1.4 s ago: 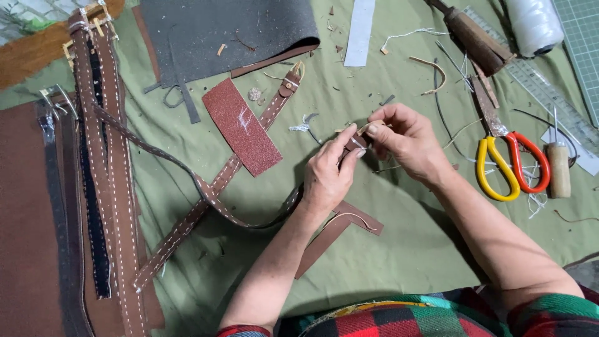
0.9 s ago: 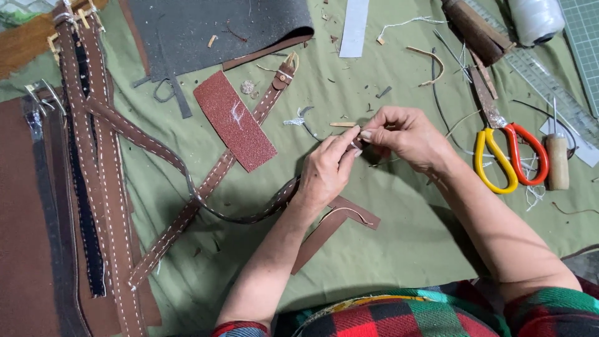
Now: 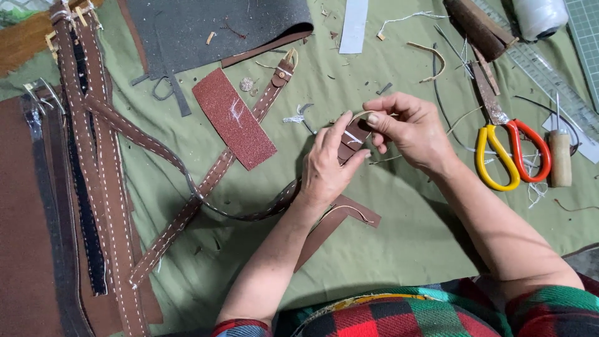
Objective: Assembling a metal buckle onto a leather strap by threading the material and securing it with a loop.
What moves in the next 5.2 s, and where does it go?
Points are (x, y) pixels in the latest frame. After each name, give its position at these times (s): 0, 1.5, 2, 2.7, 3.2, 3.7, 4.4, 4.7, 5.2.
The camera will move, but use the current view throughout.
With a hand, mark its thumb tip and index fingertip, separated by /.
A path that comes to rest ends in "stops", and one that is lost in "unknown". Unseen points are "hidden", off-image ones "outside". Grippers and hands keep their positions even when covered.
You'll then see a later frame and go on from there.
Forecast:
left hand: (368, 151)/(347, 111) (361, 150)/(347, 118) (362, 147)/(343, 115) (363, 147)/(342, 117) (365, 148)/(339, 113) (362, 145)/(338, 112) (363, 145)/(346, 120) (356, 135)/(357, 132) (350, 137)/(350, 134)
right hand: (368, 117)/(366, 106) (362, 137)/(362, 120) (365, 121)/(364, 110) (371, 115)/(366, 107) (365, 119)/(362, 110) (370, 112)/(360, 103) (370, 114)/(364, 105) (366, 114)/(363, 118) (358, 122)/(361, 129)

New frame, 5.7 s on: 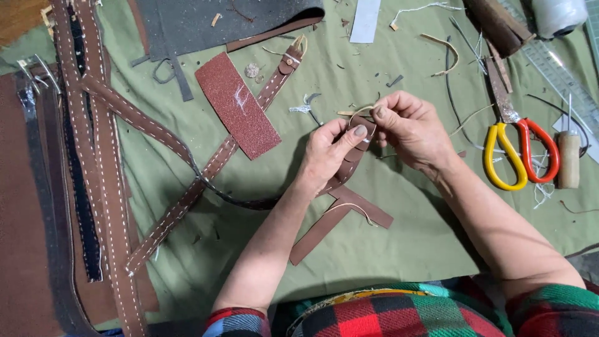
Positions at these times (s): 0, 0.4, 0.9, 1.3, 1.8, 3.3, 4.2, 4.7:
brown stitched leather strap with buckle: (230, 199) (231, 198) (229, 196) (231, 194) (230, 190) (216, 198) (205, 201) (207, 210)
left hand: (367, 129)/(362, 140) (363, 122)/(361, 135) (353, 114)/(357, 127) (334, 108)/(344, 125) (334, 111)/(342, 126) (387, 136)/(367, 118) (349, 131)/(343, 119) (341, 131)/(341, 111)
right hand: (375, 107)/(377, 113) (363, 110)/(366, 118) (368, 105)/(366, 115) (350, 132)/(352, 112) (349, 134)/(347, 112) (383, 113)/(380, 121) (369, 124)/(376, 139) (357, 139)/(367, 147)

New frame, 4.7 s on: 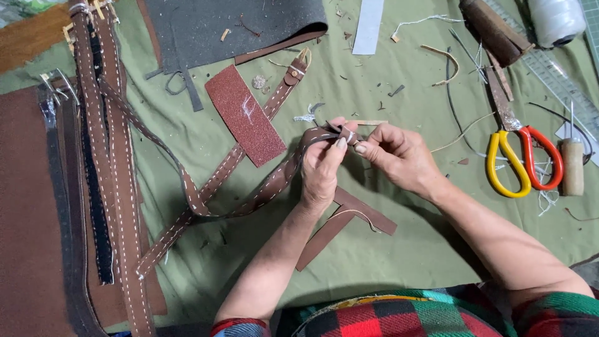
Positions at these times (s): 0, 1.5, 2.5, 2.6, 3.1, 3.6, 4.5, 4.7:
left hand: (343, 140)/(343, 120) (336, 145)/(337, 116) (330, 135)/(339, 118) (331, 134)/(340, 120) (329, 132)/(343, 122) (340, 136)/(348, 123) (332, 132)/(340, 117) (334, 134)/(344, 119)
right hand: (359, 148)/(369, 156) (357, 146)/(361, 151) (364, 142)/(369, 147) (364, 144)/(369, 148) (363, 141)/(370, 149) (364, 149)/(374, 154) (366, 143)/(368, 143) (365, 144)/(370, 146)

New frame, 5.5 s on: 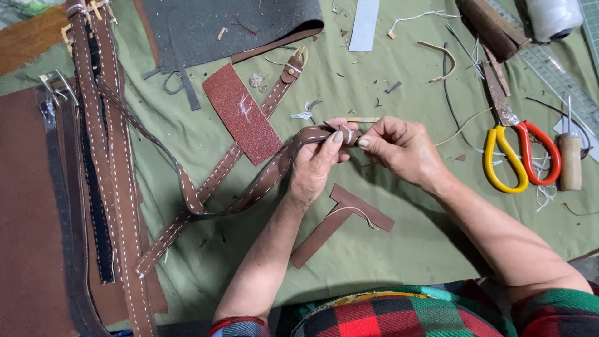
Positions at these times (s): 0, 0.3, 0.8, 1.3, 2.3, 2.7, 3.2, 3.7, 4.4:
brown stitched leather strap with buckle: (210, 215) (211, 215) (213, 214) (217, 215) (220, 210) (219, 206) (221, 210) (219, 210) (222, 204)
left hand: (338, 134)/(344, 120) (335, 139)/(339, 116) (332, 137)/(336, 117) (356, 147)/(362, 155) (347, 133)/(346, 131) (341, 134)/(340, 134) (365, 150)/(357, 137) (362, 149)/(354, 136) (360, 140)/(360, 137)
right hand: (361, 141)/(368, 144) (361, 138)/(365, 136) (362, 137)/(367, 107) (366, 127)/(362, 116) (360, 135)/(366, 109) (352, 137)/(358, 117) (369, 124)/(367, 134) (370, 123)/(365, 128) (365, 119)/(367, 120)

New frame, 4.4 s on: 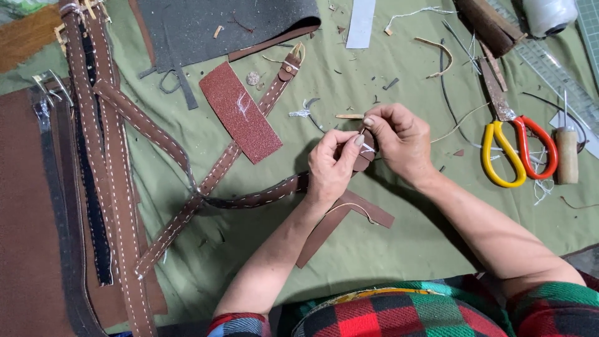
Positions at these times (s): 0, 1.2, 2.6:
right hand: (363, 117)/(364, 118) (364, 122)/(360, 121) (361, 118)/(353, 125)

